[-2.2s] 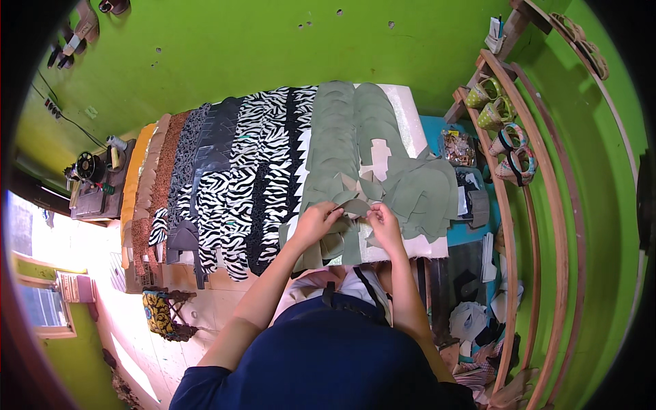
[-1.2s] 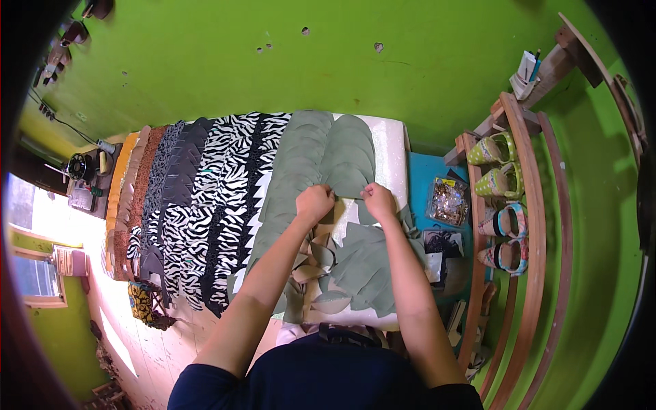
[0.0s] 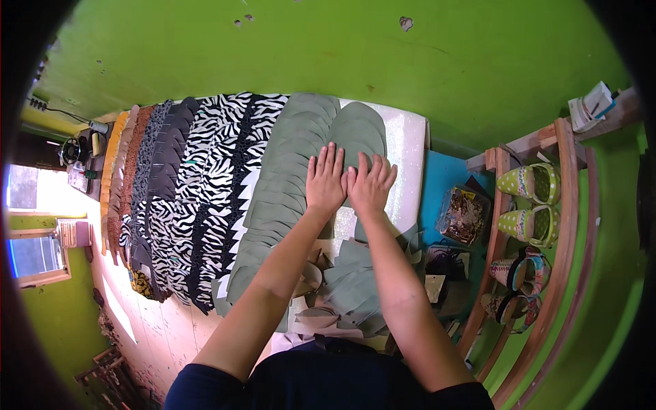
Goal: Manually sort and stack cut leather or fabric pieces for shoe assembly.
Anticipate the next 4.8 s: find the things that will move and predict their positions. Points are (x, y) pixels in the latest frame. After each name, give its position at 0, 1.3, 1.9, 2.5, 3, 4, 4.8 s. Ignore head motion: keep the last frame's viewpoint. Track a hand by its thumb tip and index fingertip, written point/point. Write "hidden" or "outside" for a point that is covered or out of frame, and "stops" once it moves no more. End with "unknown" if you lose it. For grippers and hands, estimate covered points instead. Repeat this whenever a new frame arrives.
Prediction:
stack of green leather cutouts: (357, 285) (367, 297) (371, 301) (367, 298) (385, 335) (344, 365) (336, 375)
small green and tan leather piece: hidden hidden hidden (317, 320) (317, 320) (315, 316) (284, 281)
left hand: (346, 171)/(340, 149) (358, 292)/(363, 269) (356, 291)/(364, 266) (330, 297)/(328, 266) (323, 276)/(310, 249) (316, 307)/(320, 285) (288, 274)/(282, 269)
right hand: (351, 170)/(363, 153) (383, 255)/(398, 230) (372, 274)/(389, 254) (387, 267)/(403, 243) (429, 270)/(448, 238) (383, 319)/(397, 289) (382, 338)/(405, 314)

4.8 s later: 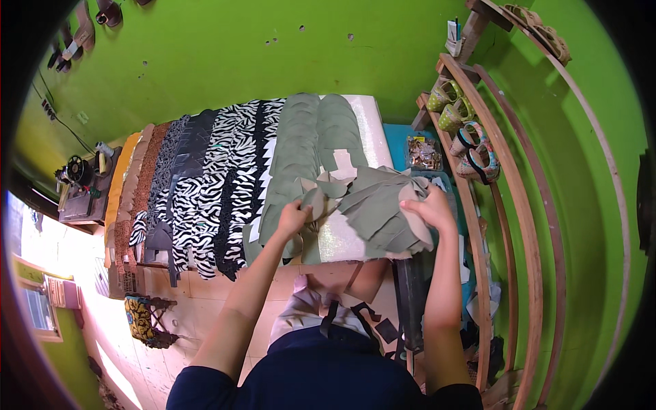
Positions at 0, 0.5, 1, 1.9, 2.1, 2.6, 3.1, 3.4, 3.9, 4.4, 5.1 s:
stack of green leather cutouts: (384, 210) (371, 224) (377, 229) (377, 229) (377, 229) (377, 229) (377, 229) (391, 229) (385, 230) stops
small green and tan leather piece: (314, 203) (309, 201) (315, 210) (329, 231) stops
U-shaped green leather cutout: hidden hidden (335, 190) (329, 172) (335, 169) (389, 188) (398, 179) (419, 168) (385, 165) (376, 189) hidden
left hand: (313, 208)/(306, 212) (309, 205)/(304, 197) (315, 212)/(312, 194) (314, 189)/(310, 182) (306, 184)/(306, 184) (293, 189)/(282, 185) (349, 216)/(351, 209) (378, 217)/(383, 201) (384, 225)/(389, 193) (375, 227)/(376, 217) (369, 230)/(367, 219)
right hand: (404, 204)/(410, 184) (385, 208)/(404, 188) (356, 189)/(353, 178) (340, 163)/(340, 166) (351, 160)/(352, 165) (390, 178)/(392, 185) (408, 167)/(406, 160) (425, 170)/(427, 163) (395, 174)/(389, 172) (383, 204)/(376, 207) (388, 194)/(381, 192)

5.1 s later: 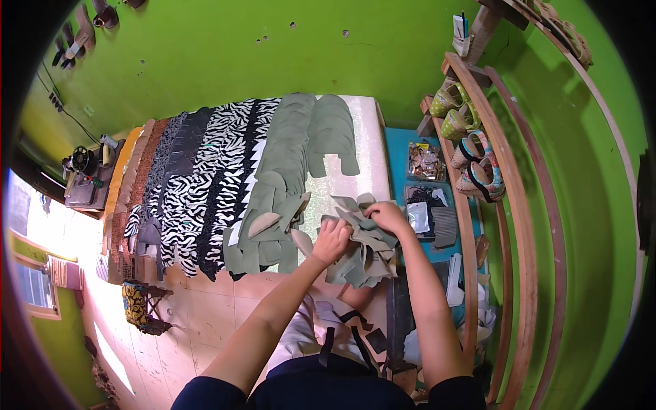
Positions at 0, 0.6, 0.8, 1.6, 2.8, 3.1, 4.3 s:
stack of green leather cutouts: (361, 243) (363, 239) (361, 236) (365, 228) (361, 230) stops
U-shaped green leather cutout: hidden hidden hidden hidden (361, 231) (361, 232) (320, 213)
left hand: (351, 242)/(347, 231) (359, 232)/(351, 198) (354, 238)/(347, 206) (344, 242)/(337, 222) (345, 236)/(337, 213) (343, 240)/(336, 230) (310, 226)/(310, 220)
right hand: (375, 204)/(368, 202) (381, 203)/(383, 195) (369, 225)/(382, 204) (347, 254)/(343, 241) (368, 247)/(364, 240) (374, 244)/(371, 237) (341, 218)/(337, 215)

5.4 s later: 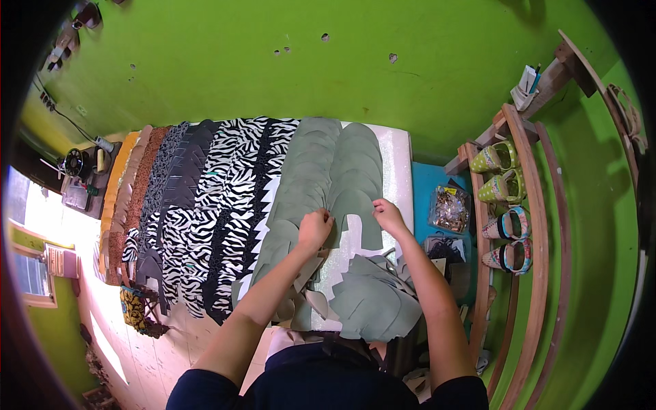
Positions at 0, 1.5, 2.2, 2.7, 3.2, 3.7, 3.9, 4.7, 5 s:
small green and tan leather piece: hidden hidden (318, 270) (338, 240) (353, 217) stops
left hand: (333, 219)/(327, 215) (320, 295)/(319, 283) (323, 287)/(317, 265) (331, 234)/(338, 234) (342, 222)/(337, 228) (338, 219)/(329, 220) (335, 221)/(325, 220) (349, 240)/(341, 218) (348, 237)/(341, 215)
right hand: (373, 212)/(372, 204) (348, 280)/(361, 259) (319, 266)/(318, 254) (346, 238)/(346, 230) (358, 216)/(362, 210) (356, 216)/(363, 215) (355, 217)/(363, 210) (356, 238)/(354, 215) (356, 235)/(353, 214)

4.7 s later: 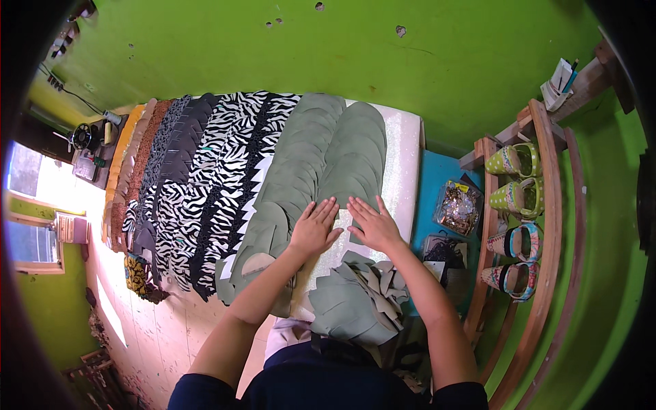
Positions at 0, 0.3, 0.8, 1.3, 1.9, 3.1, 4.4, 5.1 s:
stack of green leather cutouts: (358, 299) (358, 299) (358, 299) (355, 299) (354, 295) (358, 275) (325, 265) (349, 285)
left hand: (341, 230)/(336, 204) (341, 225)/(336, 202) (324, 246)/(327, 230) (319, 280)/(322, 263) (333, 315)/(338, 298) (352, 306)/(349, 282) (315, 258)/(302, 206) (352, 268)/(355, 269)
right hand: (350, 228)/(350, 203) (351, 224)/(350, 201) (363, 230)/(361, 223) (359, 275)/(362, 263) (360, 321)/(382, 314) (369, 284)/(379, 273) (330, 294)/(337, 278) (368, 292)/(380, 273)

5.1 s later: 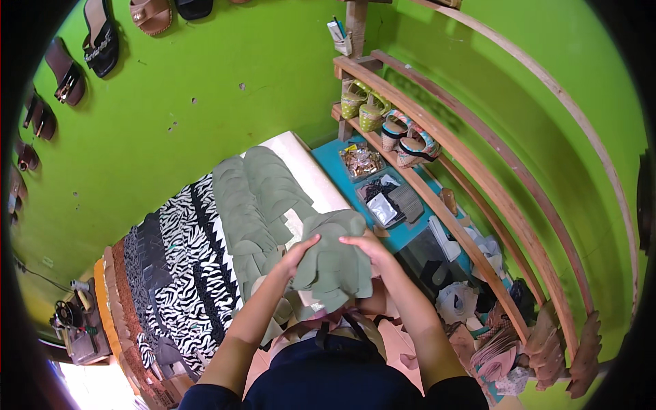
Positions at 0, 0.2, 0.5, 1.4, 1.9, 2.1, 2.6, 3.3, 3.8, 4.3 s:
stack of green leather cutouts: (332, 256) (355, 247) (360, 241) (359, 245) (360, 243) (360, 252) stops
U-shaped green leather cutout: hidden hidden hidden (352, 234) (351, 234) (348, 238) (302, 220) (286, 205) (285, 212) (287, 215)
left hand: (318, 235)/(325, 242) (341, 226)/(340, 233) (344, 223)/(334, 226) (335, 241)/(310, 232) (349, 249)/(333, 237) (347, 246)/(331, 235) (290, 228)/(293, 231) (271, 216)/(271, 221) (275, 224)/(269, 222) (278, 234)/(270, 229)
right hand: (342, 239)/(341, 228) (365, 230)/(367, 218) (368, 227)/(370, 216) (374, 224)/(383, 203) (363, 232)/(362, 220) (358, 236)/(357, 227) (318, 220)/(311, 216) (297, 201)/(295, 200) (302, 207)/(300, 202) (306, 210)/(305, 204)

